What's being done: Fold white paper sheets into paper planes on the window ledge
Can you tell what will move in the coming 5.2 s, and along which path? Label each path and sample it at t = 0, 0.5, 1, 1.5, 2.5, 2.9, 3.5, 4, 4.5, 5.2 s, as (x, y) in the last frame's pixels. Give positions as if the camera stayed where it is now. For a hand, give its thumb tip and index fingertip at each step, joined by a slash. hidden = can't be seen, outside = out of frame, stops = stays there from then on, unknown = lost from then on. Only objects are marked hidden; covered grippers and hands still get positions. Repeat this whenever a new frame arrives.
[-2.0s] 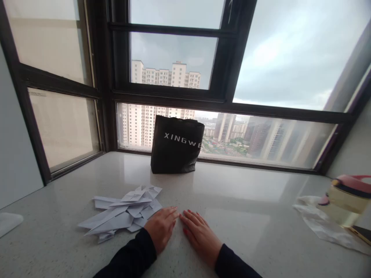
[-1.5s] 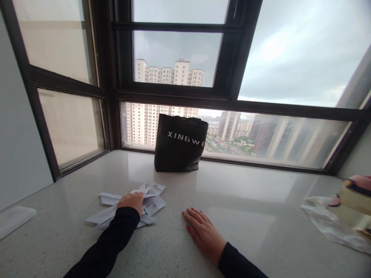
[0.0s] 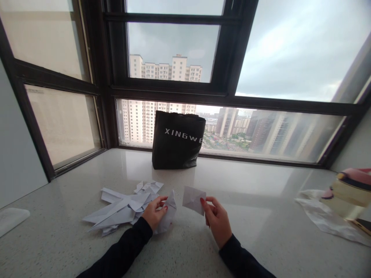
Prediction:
folded white paper square: (194, 199) (182, 211) (187, 209) (186, 211) (183, 211) (182, 216) (186, 211) (183, 217) (183, 213) (189, 213)
second folded white paper square: hidden hidden (157, 202) (155, 202) (175, 203) (175, 209) (171, 211) (177, 212) (182, 211) hidden
creased white origami square: (154, 188) (154, 188) (154, 188) (154, 188) (177, 191) stops
white paper boat: (167, 213) (167, 236) stops
left hand: (170, 207)/(169, 199) (175, 207)/(174, 196) (156, 200)/(161, 192) (155, 208)/(158, 203) (176, 213)/(173, 195) (176, 213)/(177, 202) (176, 207)/(170, 205) (175, 207)/(177, 204) (181, 215)/(180, 209) (160, 209)/(166, 194)
right hand: (202, 201)/(202, 205) (196, 213)/(189, 213) (196, 208)/(193, 207) (195, 209)/(192, 207) (191, 211)/(190, 211) (189, 214)/(188, 216) (196, 211)/(195, 204) (189, 217)/(185, 209) (191, 212)/(190, 199) (194, 208)/(193, 219)

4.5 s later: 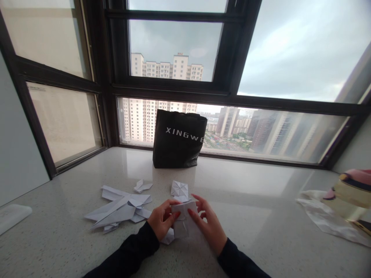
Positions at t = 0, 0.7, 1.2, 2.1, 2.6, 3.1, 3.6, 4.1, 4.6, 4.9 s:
folded white paper square: (184, 212) (190, 212) (195, 206) (185, 216) (182, 221) (181, 222) (181, 230) (179, 221) (180, 220) (183, 222)
creased white origami square: (180, 189) (180, 189) (180, 189) (180, 189) (180, 189) (183, 188) (201, 203) (195, 210) (189, 211) (184, 214)
left hand: (182, 214)/(181, 207) (161, 208)/(167, 193) (165, 212)/(167, 204) (184, 221)/(181, 206) (183, 224)/(185, 208) (182, 224)/(185, 205) (182, 224)/(185, 218) (178, 217)/(180, 207) (183, 220)/(183, 208) (178, 215)/(182, 206)
right hand: (191, 211)/(191, 198) (195, 207)/(194, 217) (200, 203)/(198, 207) (191, 212)/(187, 217) (190, 192)/(187, 191) (184, 190)/(180, 189) (214, 203)/(210, 193) (205, 212)/(200, 207) (195, 213)/(194, 207) (190, 219)/(188, 210)

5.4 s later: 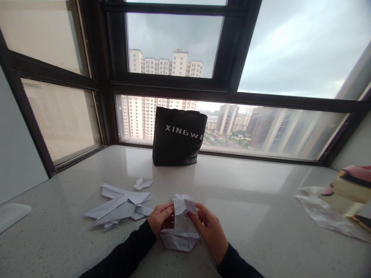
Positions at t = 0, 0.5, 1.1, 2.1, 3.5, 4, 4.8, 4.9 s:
folded white paper square: (184, 221) (182, 216) (213, 183) (217, 183) stops
creased white origami square: (184, 212) (182, 211) (213, 180) (217, 180) stops
white paper boat: (180, 240) (180, 240) (180, 240) (176, 237) (180, 231) (180, 230) (178, 228) (177, 228)
white paper plane: (114, 192) (114, 192) (114, 192) (114, 192) (114, 192) (122, 191) (128, 192) (130, 191)
left hand: (176, 207)/(182, 208) (178, 209)/(181, 202) (183, 220)/(186, 214) (151, 205)/(159, 191) (144, 201)/(144, 192) (126, 188)/(113, 178) (124, 187)/(115, 171) (122, 181)/(112, 167)
right hand: (189, 215)/(187, 207) (193, 209)/(193, 200) (219, 180)/(221, 184) (182, 241)/(180, 215) (188, 234)/(180, 213) (189, 233)/(180, 214) (190, 236)/(179, 216) (189, 236)/(180, 215)

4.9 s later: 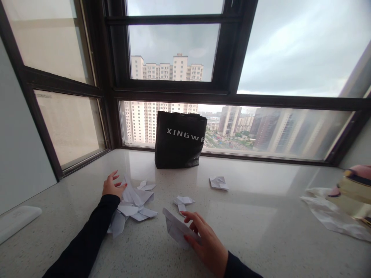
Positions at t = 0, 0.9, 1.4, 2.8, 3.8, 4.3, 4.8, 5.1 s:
white paper boat: (179, 229) (183, 220) stops
white paper plane: (134, 194) (141, 197) (141, 197) (140, 194) (145, 195) stops
white paper plane: (121, 218) (121, 218) (121, 218) (121, 218) (121, 218) (115, 215) (111, 213) (111, 213)
left hand: (126, 184)/(116, 170) (178, 230)/(178, 210) (181, 220)/(179, 212) (147, 208)/(153, 195) (121, 194)/(107, 190) unknown
right hand: (192, 238)/(182, 217) (195, 219)/(189, 216) (192, 223)/(186, 221) (192, 223)/(190, 224) stops

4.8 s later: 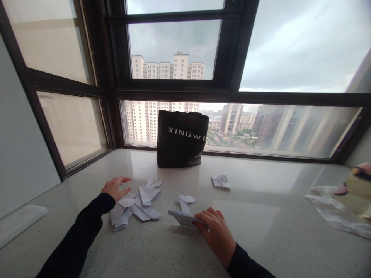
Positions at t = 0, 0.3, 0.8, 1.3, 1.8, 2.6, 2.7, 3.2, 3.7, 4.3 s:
white paper boat: (185, 219) (185, 219) (174, 235) (181, 219) (184, 224) (193, 223) (195, 219) (223, 195) (222, 193) (225, 194)
white paper boat: (147, 213) (149, 213) (171, 210) (177, 213) (184, 220) (193, 220) (195, 217) (223, 195) (222, 193) (225, 194)
right hand: (195, 222)/(192, 223) (195, 222)/(192, 223) (189, 232)/(185, 233) (194, 223)/(192, 225) (194, 226)/(190, 224) (194, 224)/(193, 221) (199, 217)/(199, 215) (230, 190)/(230, 192) (231, 193)/(234, 185) (199, 230)/(193, 222)

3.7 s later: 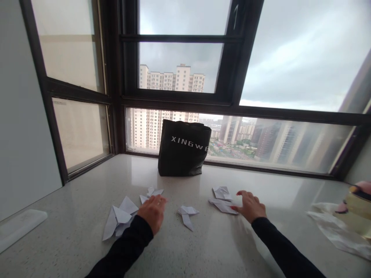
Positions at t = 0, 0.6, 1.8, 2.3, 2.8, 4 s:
white paper plane: (144, 200) (151, 200) (169, 205) (209, 237) (204, 244) (202, 245)
white paper plane: (129, 206) (129, 206) (129, 206) (129, 206) (131, 205) (176, 208)
left hand: (161, 212)/(168, 205) (149, 207)/(148, 195) (157, 212)/(163, 202) (189, 237)/(197, 236) (136, 205)/(140, 197) (170, 204)/(172, 206)
right hand: (233, 206)/(236, 198) (201, 244)/(195, 236) (192, 249)/(185, 237) (203, 233)/(193, 228) (198, 239)/(198, 239) (198, 242)/(193, 245)

